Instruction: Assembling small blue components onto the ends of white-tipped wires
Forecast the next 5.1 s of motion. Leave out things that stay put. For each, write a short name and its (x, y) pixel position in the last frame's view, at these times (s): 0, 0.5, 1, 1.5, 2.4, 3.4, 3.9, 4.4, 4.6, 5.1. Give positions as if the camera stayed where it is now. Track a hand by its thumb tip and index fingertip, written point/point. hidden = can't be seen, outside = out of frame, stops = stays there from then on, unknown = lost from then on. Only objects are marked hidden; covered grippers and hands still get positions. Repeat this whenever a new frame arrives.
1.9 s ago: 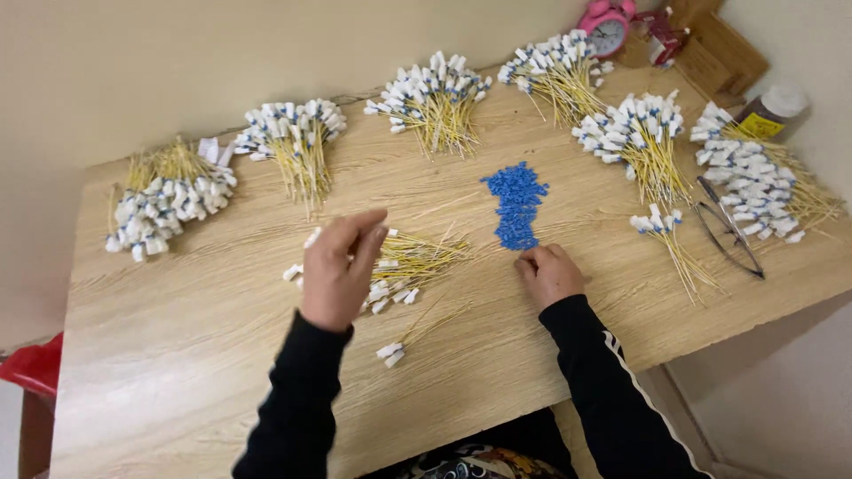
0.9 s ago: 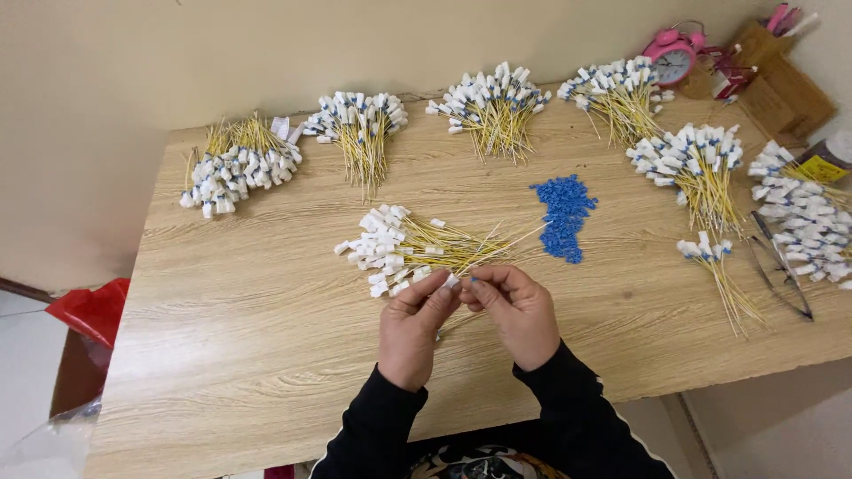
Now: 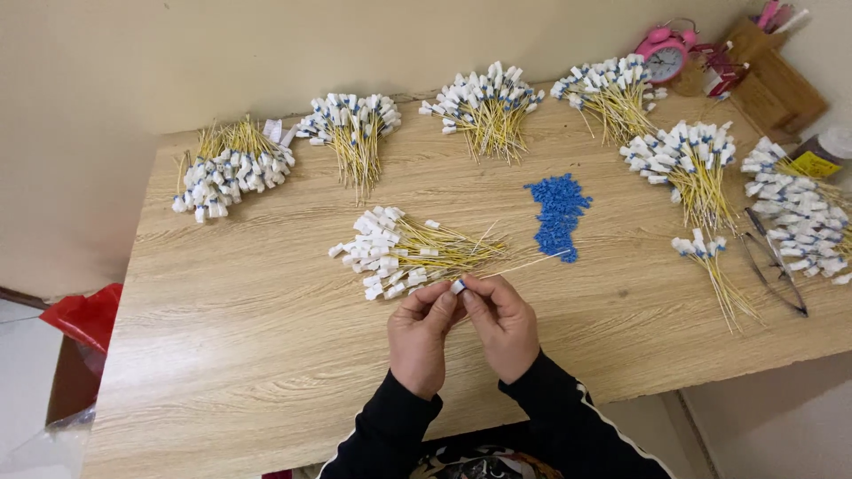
white-tipped yellow wire: (495, 274) (497, 280) (496, 291) (459, 322) hidden hidden hidden hidden hidden hidden
white-tipped yellow wire: hidden hidden hidden hidden (448, 238) (490, 259) (489, 270) (474, 300) (459, 315) hidden
small blue component: hidden hidden hidden hidden (555, 270) (479, 282) (479, 284) (457, 307) hidden hidden
left hand: (452, 296)/(451, 287) (456, 295)/(455, 286) (454, 293)/(453, 286) (431, 328)/(438, 321) (429, 229)/(431, 230) (473, 293)/(471, 275) (472, 295)/(471, 276) (454, 309)/(454, 296) (444, 324)/(444, 310) (431, 251)/(431, 242)
right hand: (468, 296)/(464, 282) (474, 295)/(469, 281) (471, 304)/(466, 287) (571, 273)/(566, 261) (559, 280)/(565, 270) (482, 278)/(484, 270) (479, 294)/(474, 279) (505, 298)/(501, 283) (555, 285)/(556, 270) (559, 270)/(559, 259)

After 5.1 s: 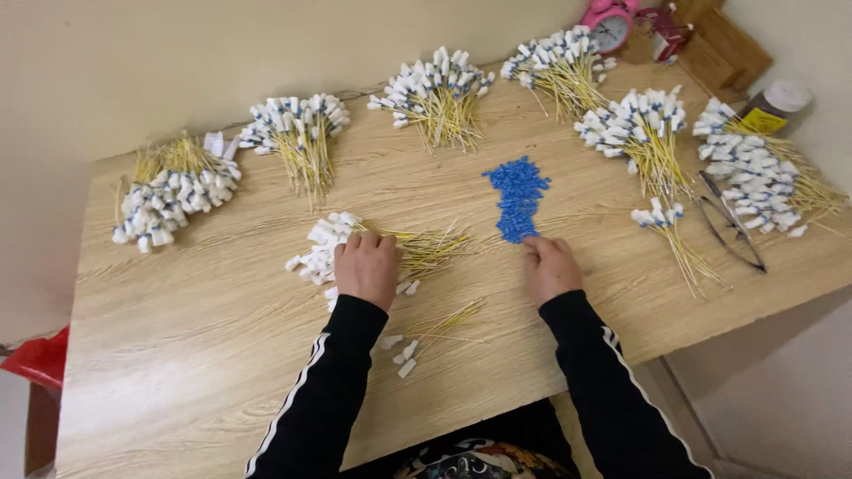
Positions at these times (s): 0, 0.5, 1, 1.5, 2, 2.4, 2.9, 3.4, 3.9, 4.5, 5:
small bunch of white-tipped yellow wires: (429, 334) (429, 334) (429, 334) (429, 334) (429, 334) (429, 334) (429, 334) (429, 334) (429, 334) (416, 343) (609, 253)
white-tipped yellow wire: hidden (410, 241) (412, 221) (432, 239) (451, 252) (443, 253) (442, 260) (444, 261) (429, 274) hidden hidden
small blue component: hidden (521, 252) (491, 255) (448, 260) (442, 267) (434, 271) (436, 275) (432, 271) (413, 287) hidden hidden
left hand: (394, 253)/(392, 244) (390, 249)/(392, 236) (386, 246)/(385, 236) (416, 264)/(408, 250) (428, 279)/(426, 264) (436, 285)/(423, 265) (431, 284)/(419, 264) (432, 283)/(417, 262) (409, 296)/(400, 275) (390, 336)/(395, 323) (384, 335)/(391, 325)
right hand: (528, 255)/(527, 244) (520, 259)/(523, 250) (520, 252)/(526, 251) (449, 268)/(452, 254) (443, 268)/(445, 257) (438, 273)/(436, 265) (440, 292)/(435, 271) (435, 293)/(433, 267) (443, 301)/(441, 268) (421, 348)/(435, 331) (601, 255)/(612, 265)

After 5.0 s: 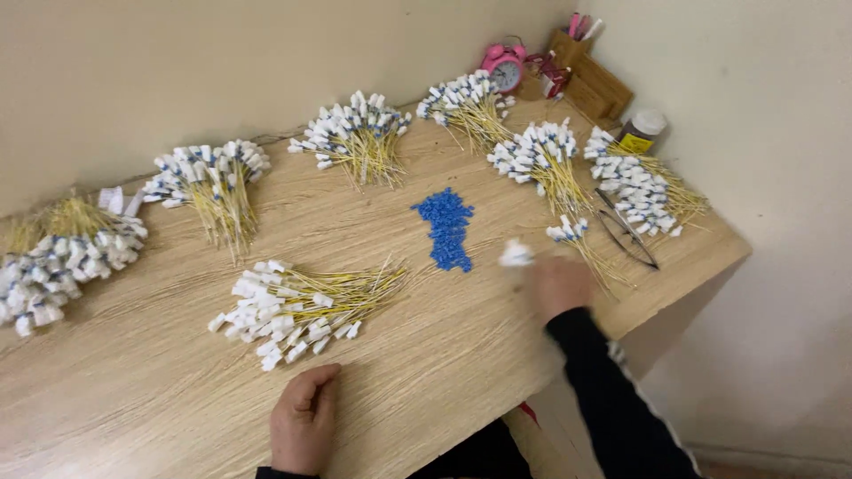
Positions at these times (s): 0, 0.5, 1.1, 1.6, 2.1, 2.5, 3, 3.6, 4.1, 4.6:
small bunch of white-tipped yellow wires: (535, 269) (561, 270) (560, 287) stops
white-tipped yellow wire: hidden hidden hidden hidden (357, 301) (369, 317) (383, 330) (381, 321) (389, 325) (387, 327)
small blue component: hidden hidden hidden hidden hidden hidden (457, 275) (425, 308) (389, 345) (383, 346)
left hand: (331, 383)/(337, 370) (332, 383)/(340, 370) (321, 301)/(323, 291) (330, 309)/(329, 311) (337, 338)/(340, 325) (357, 355)/(361, 338) (359, 365)/(365, 345) (372, 362)/(371, 343) (382, 365)/(383, 347) (378, 365)/(378, 348)
right hand: (529, 271)/(540, 279) (519, 261)/(534, 243) (479, 284)/(481, 266) (461, 283)/(472, 280) (473, 266)/(473, 258) (490, 291)/(487, 282) (458, 284)/(461, 282) (429, 324)/(430, 317) (388, 349)/(383, 343) (388, 359)/(377, 346)

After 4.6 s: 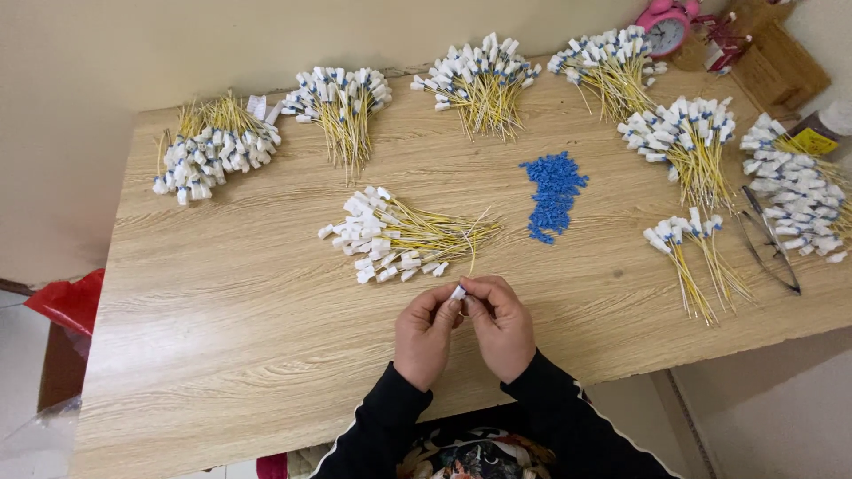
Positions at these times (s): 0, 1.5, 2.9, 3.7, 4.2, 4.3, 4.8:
white-tipped yellow wire: (470, 269) (458, 322) stops
white-tipped yellow wire: hidden hidden (450, 253) (485, 268) (475, 265) (473, 265) (478, 294)
small blue component: (462, 286) (440, 332) stops
small blue component: hidden hidden (501, 275) (475, 283) (469, 284) (467, 284) (463, 293)
left hand: (454, 300)/(458, 286) (334, 248)/(331, 226) (425, 275)/(423, 261) (462, 294)/(457, 275) (468, 299)/(462, 281) (465, 298)/(460, 281) (455, 301)/(453, 285)
right hand: (468, 295)/(460, 281) (543, 253)/(553, 246) (507, 275)/(497, 266) (480, 286)/(479, 277) (472, 289)/(464, 279) (474, 291)/(465, 276) (504, 278)/(500, 268)

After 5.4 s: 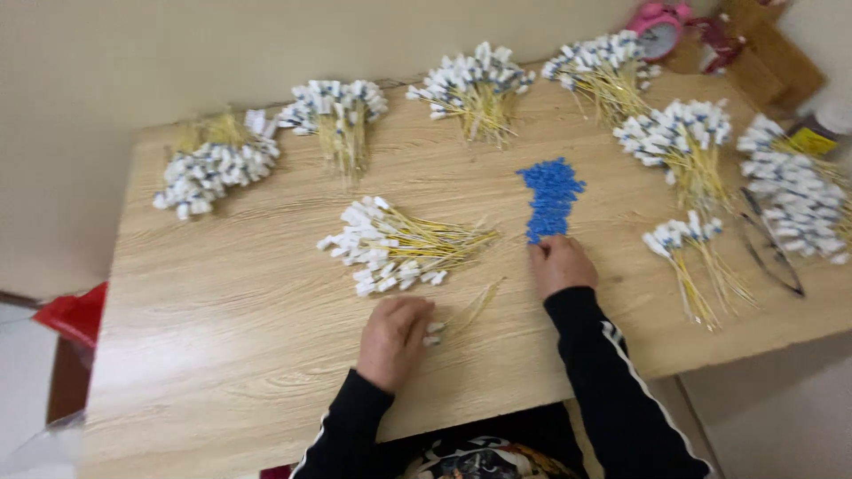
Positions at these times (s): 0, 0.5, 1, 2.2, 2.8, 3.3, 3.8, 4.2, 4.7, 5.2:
white-tipped yellow wire: hidden hidden (399, 216) (458, 254) (461, 254) (448, 301) (439, 306) stops
white-tipped yellow wire: hidden hidden hidden hidden hidden hidden hidden (404, 217) (408, 197) (435, 229)
small blue component: hidden hidden hidden (446, 266) (450, 272) (436, 295) (423, 316) stops
left hand: (427, 316)/(432, 304) (382, 205)/(386, 190) (378, 212)/(380, 205) (429, 279)/(441, 265) (439, 279)/(444, 267) (422, 310)/(425, 300) (383, 210)/(389, 203) (378, 212)/(385, 209) (385, 200)/(382, 194) (398, 244)/(402, 227)
right hand: (532, 246)/(540, 248) (541, 267)/(551, 262) (543, 267)/(545, 260) (450, 285)/(444, 265) (450, 284)/(450, 264) (553, 250)/(561, 242) (550, 251)/(557, 250) (544, 255)/(552, 251) (527, 259)/(533, 259) (485, 271)/(488, 258)

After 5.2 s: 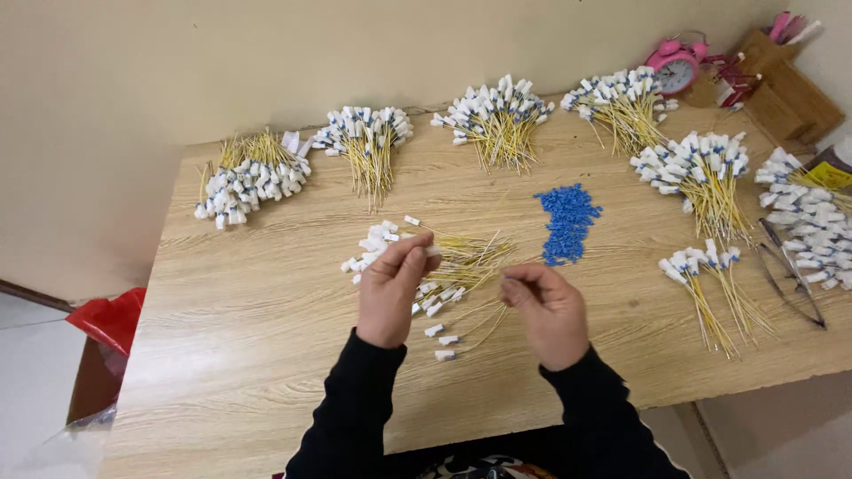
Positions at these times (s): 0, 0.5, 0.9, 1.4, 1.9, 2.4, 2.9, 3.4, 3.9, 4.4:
white-tipped yellow wire: (459, 241) (454, 247) (459, 237) (484, 262) (487, 275) (483, 287) (461, 316) (470, 321) stops
small blue component: hidden (479, 281) (479, 288) (470, 283) (467, 290) (458, 297) hidden hidden hidden hidden
left hand: (424, 253)/(429, 237) (420, 269)/(417, 250) (426, 273)/(421, 258) (460, 297)/(448, 278) (457, 305)/(447, 293) (448, 305)/(444, 293) (430, 331)/(434, 320) stops
right hand: (506, 283)/(509, 271) (483, 281)/(477, 273) (484, 289)/(482, 283) (473, 289)/(472, 278) (472, 299)/(467, 288) (473, 312)/(464, 292) (545, 297)/(543, 279) (570, 289)/(571, 275) (555, 266)/(562, 259) (557, 265)/(566, 262)

